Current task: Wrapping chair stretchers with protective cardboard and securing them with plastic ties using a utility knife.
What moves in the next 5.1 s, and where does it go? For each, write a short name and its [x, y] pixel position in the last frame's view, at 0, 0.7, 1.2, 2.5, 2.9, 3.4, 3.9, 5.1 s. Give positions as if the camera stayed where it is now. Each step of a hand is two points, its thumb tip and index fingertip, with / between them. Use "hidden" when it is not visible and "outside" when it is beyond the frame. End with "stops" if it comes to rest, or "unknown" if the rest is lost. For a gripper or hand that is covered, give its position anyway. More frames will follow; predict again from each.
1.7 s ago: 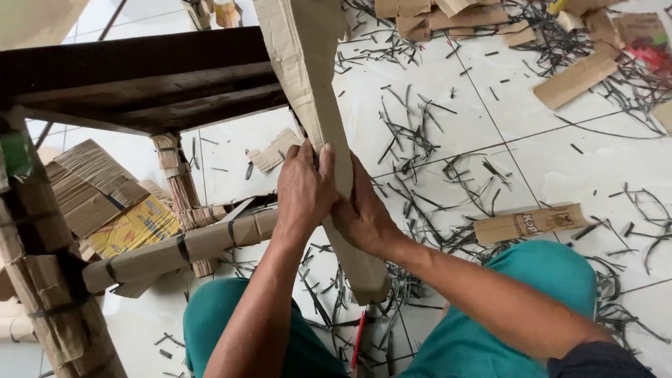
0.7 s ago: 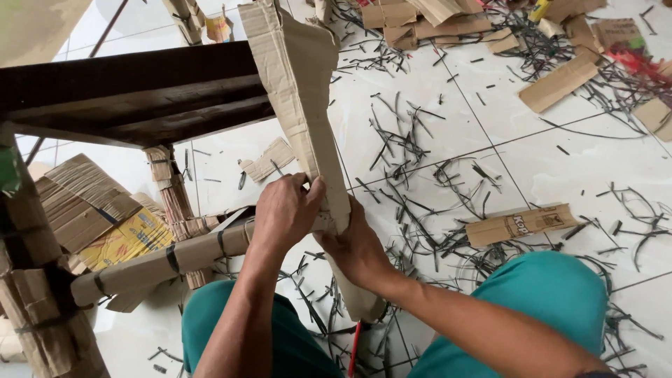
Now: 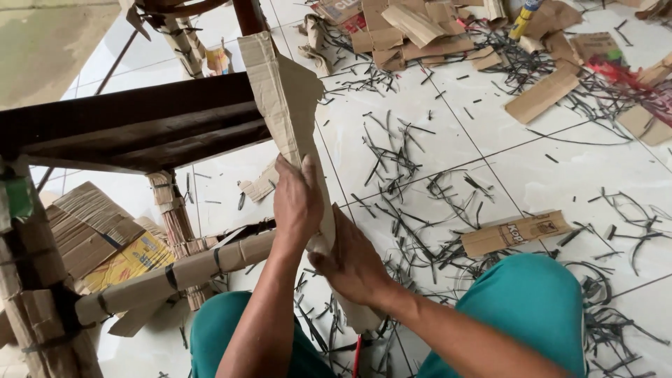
long torn brown cardboard sheet: [313, 181] [305, 185] [308, 177] [299, 176] [302, 174] [300, 173] [301, 174] [310, 184]
left hand: [307, 161]/[281, 158] [290, 155]/[289, 153] [291, 151]/[291, 147] [284, 161]/[286, 158] [287, 161]/[287, 170] [289, 161]/[288, 172] [292, 152]/[292, 165] [321, 158]/[305, 172]
right hand: [310, 250]/[328, 201] [289, 186]/[301, 173] [290, 180]/[299, 178] [280, 172]/[304, 155] [285, 166]/[303, 159] [285, 172]/[303, 159] [283, 172]/[305, 157] [303, 214]/[327, 158]

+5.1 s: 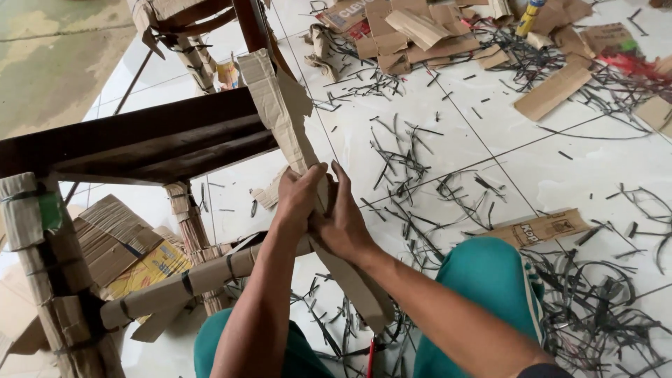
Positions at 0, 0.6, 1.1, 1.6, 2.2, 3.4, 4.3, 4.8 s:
long torn brown cardboard sheet: [318, 189] [323, 195] [322, 197] [320, 199] [319, 198] [245, 167] [333, 180] [316, 201]
left hand: [327, 164]/[313, 178] [329, 167]/[324, 171] [333, 169]/[332, 176] [329, 169]/[331, 184] [311, 161]/[288, 167] [230, 182]/[228, 184] [403, 268]/[417, 274] [317, 243]/[283, 226]
right hand: [311, 219]/[333, 164] [321, 263]/[326, 256] [326, 267]/[330, 263] [324, 267]/[327, 261] [344, 227]/[336, 241] [337, 310]/[329, 288] [322, 119]/[332, 129] [294, 158]/[316, 106]

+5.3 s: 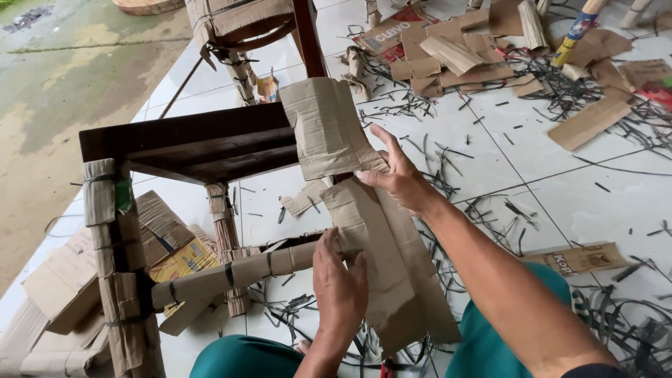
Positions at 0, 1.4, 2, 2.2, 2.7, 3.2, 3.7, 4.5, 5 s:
long torn brown cardboard sheet: [360, 210] [365, 213] [361, 217] [388, 201] [445, 223] [398, 194] [375, 222] [377, 200] [361, 207]
left hand: [360, 257]/[334, 230] [347, 228]/[325, 206] [335, 226]/[312, 204] [336, 220]/[317, 201] [441, 244]/[415, 199] [375, 237]/[378, 218] [382, 257]/[381, 235] [356, 239]/[329, 224] [334, 209]/[321, 203]
right hand: [362, 175]/[370, 126] [371, 179]/[369, 162] [371, 182]/[375, 157] [397, 162]/[404, 117] [461, 185]/[425, 162] [405, 172]/[425, 120] [392, 179]/[389, 163] [398, 146]/[398, 130] [381, 154]/[396, 134]

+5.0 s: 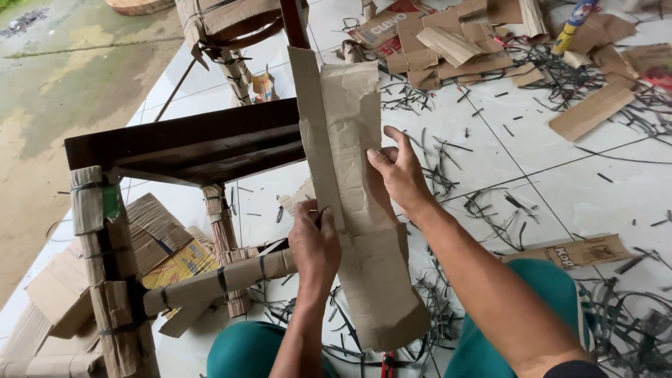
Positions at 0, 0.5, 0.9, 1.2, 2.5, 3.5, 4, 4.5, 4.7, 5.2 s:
long torn brown cardboard sheet: [355, 205] [348, 200] [348, 195] [347, 192] [345, 190] [347, 194] stops
left hand: [327, 208]/[315, 202] [324, 205]/[318, 208] [335, 214]/[317, 204] [341, 244]/[341, 254] [394, 253]/[383, 264] [406, 255]/[378, 253] [391, 255]/[384, 255] [357, 273]/[378, 265] stops
right hand: [374, 151]/[389, 130] [351, 287]/[376, 239] [363, 299]/[383, 248] [366, 292]/[372, 251] [361, 287]/[369, 271] [354, 293]/[361, 265] [360, 305]/[377, 266] [363, 307]/[377, 282] [360, 304]/[375, 284] [369, 314]/[364, 283]

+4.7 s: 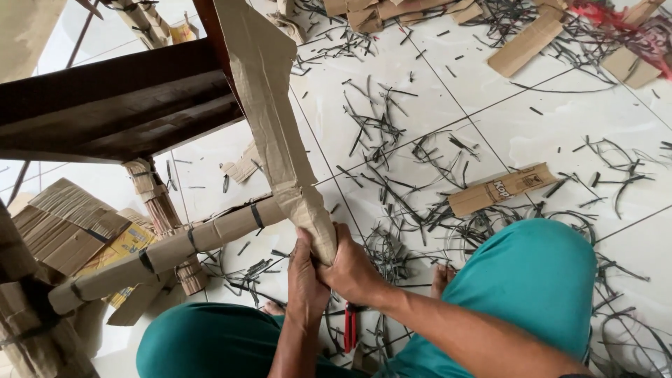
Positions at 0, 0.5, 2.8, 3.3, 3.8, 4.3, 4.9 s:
long torn brown cardboard sheet: [279, 147] [283, 150] hidden hidden [258, 148] [275, 151] [276, 141]
black plastic tie strip: hidden hidden [540, 247] [572, 232] [594, 203] [445, 127] [359, 231]
right hand: [306, 261]/[322, 240] [315, 271]/[309, 241] [524, 240]/[534, 247] [561, 229]/[556, 229] [596, 196]/[590, 187] [464, 117]/[461, 91] [354, 219]/[343, 226]

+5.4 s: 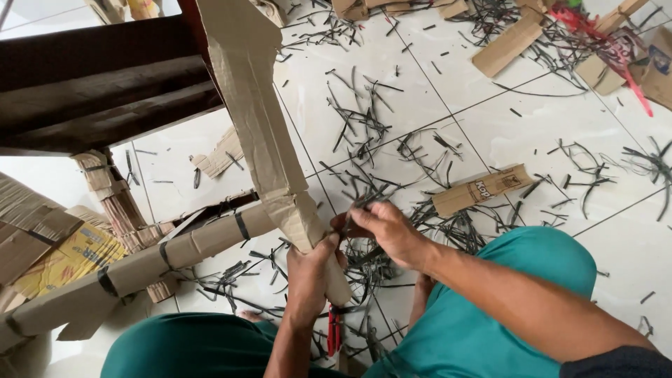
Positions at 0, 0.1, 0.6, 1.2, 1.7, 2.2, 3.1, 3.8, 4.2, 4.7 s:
black plastic tie strip: [359, 210] [367, 200] [327, 223] [320, 218] [284, 233] [266, 244] [320, 206] [326, 207] [327, 212] [323, 206]
left hand: [336, 237]/[333, 230] [331, 231]/[336, 234] [288, 239]/[322, 231] [295, 240]/[311, 228] [292, 237]/[300, 235] [263, 253]/[277, 256] [316, 214]/[319, 217] [319, 226]/[315, 211] [313, 222]/[315, 211] [308, 220]/[313, 208]
right hand: [351, 216]/[343, 225] [361, 199]/[359, 205] [334, 226]/[330, 229] [319, 227]/[309, 243] [297, 246]/[302, 241] [296, 242]/[322, 249] [319, 227]/[321, 218] [317, 203]/[326, 212] [322, 202]/[329, 200] [330, 224]/[316, 198]

